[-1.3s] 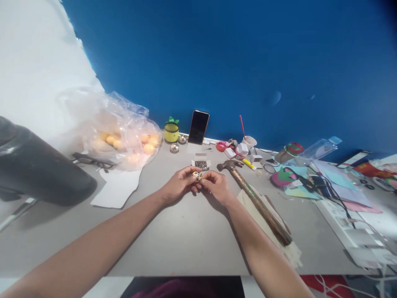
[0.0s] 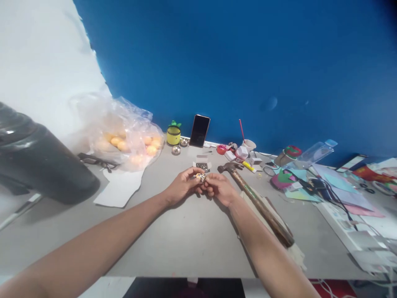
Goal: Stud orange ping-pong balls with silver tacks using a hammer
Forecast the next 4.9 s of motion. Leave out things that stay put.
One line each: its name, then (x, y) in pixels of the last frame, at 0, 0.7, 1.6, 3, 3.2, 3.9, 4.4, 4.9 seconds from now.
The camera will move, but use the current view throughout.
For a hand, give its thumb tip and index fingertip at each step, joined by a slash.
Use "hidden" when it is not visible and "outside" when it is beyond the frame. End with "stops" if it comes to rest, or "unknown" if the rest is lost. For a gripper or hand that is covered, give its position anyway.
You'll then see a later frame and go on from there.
tack-studded orange ping-pong ball: (200, 177) (201, 179) (195, 175) (193, 176) (192, 175) (188, 178) (189, 183) (201, 176)
left hand: (204, 178)/(203, 174) (203, 178)/(205, 174) (203, 181)/(201, 171) (198, 184)/(200, 174) (199, 183)/(200, 171) (192, 164)/(196, 173) (190, 162)/(195, 176) (206, 179)/(206, 173)
right hand: (205, 179)/(207, 184) (204, 176)/(206, 183) (233, 174)/(238, 173) (232, 170)/(233, 163) (236, 173)/(238, 168) (228, 168)/(228, 165) (190, 190)/(190, 175) (202, 182)/(202, 173)

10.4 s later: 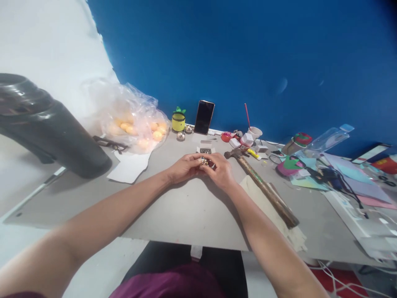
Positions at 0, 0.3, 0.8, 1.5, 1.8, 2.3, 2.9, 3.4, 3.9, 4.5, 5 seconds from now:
tack-studded orange ping-pong ball: (203, 162) (203, 163) (202, 161) (205, 158) (204, 159) (206, 156) (198, 155) (198, 157) (194, 154) (197, 155) (194, 157)
claw hammer with wooden handle: (261, 184) (261, 184) (261, 184) (261, 184) (261, 184) (261, 184) (261, 184) (261, 184) (262, 185) (261, 174) (244, 169)
left hand: (206, 161)/(212, 157) (205, 162)/(211, 158) (207, 165)/(210, 156) (207, 161)/(207, 157) (205, 162)/(206, 157) (200, 149)/(205, 154) (200, 153)/(200, 154) (199, 154)/(202, 153) (193, 147)/(199, 154) (202, 163)/(202, 152) (201, 166)/(200, 156)
right hand: (202, 165)/(199, 157) (201, 166)/(199, 157) (203, 167)/(200, 159) (205, 164)/(204, 153) (205, 165)/(203, 153) (205, 162)/(203, 152) (210, 160)/(208, 156) (211, 163)/(207, 167) (237, 158)/(243, 156) (236, 155)/(243, 151) (218, 155)/(221, 149)

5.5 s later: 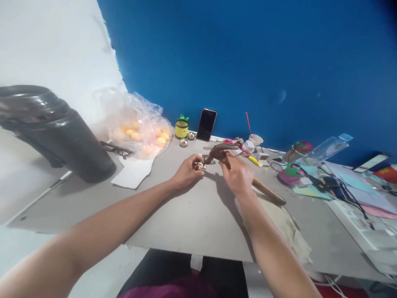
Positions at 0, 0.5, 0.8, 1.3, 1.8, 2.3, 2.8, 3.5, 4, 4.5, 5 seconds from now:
tack-studded orange ping-pong ball: (198, 166) (199, 164) (199, 164) (200, 165) (195, 156) (199, 165) stops
left hand: (203, 174)/(204, 164) (205, 172)/(204, 161) (204, 173)/(204, 158) (203, 173)/(204, 159) (199, 164)/(199, 155) (202, 171)/(204, 164) (204, 171)/(204, 164) (203, 171)/(201, 169) (202, 172)/(202, 167) (201, 172)/(202, 169) (204, 172)/(202, 168)

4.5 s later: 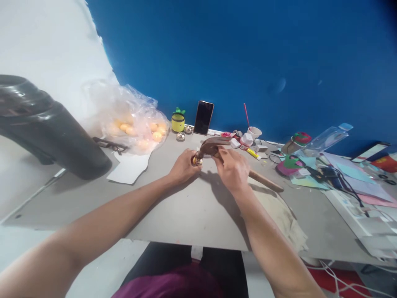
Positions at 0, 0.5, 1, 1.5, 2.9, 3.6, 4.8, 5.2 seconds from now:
claw hammer with wooden handle: (242, 169) (242, 167) (260, 177) (263, 183) stops
left hand: (199, 166)/(199, 163) (202, 166)/(199, 162) (203, 161)/(202, 155) (204, 173)/(204, 171) (203, 164)/(199, 162) (201, 162)/(205, 157) (209, 159)/(209, 155) (209, 160)/(209, 157)
right hand: (216, 155)/(217, 148) (217, 154)/(219, 146) (233, 154)/(235, 147) (239, 159)/(240, 156) (202, 166)/(200, 163) (208, 160)/(207, 160) stops

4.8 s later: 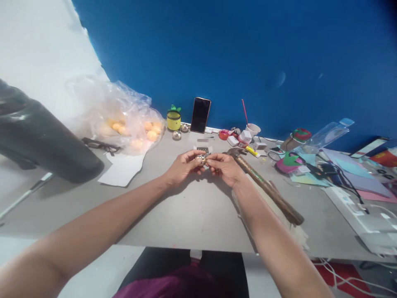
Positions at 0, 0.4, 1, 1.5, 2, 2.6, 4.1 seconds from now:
right hand: (206, 162)/(206, 160) (205, 162)/(207, 161) (205, 161)/(208, 162) (203, 161)/(202, 160) (200, 163)/(202, 162) (204, 163)/(204, 162) (230, 153)/(228, 153)

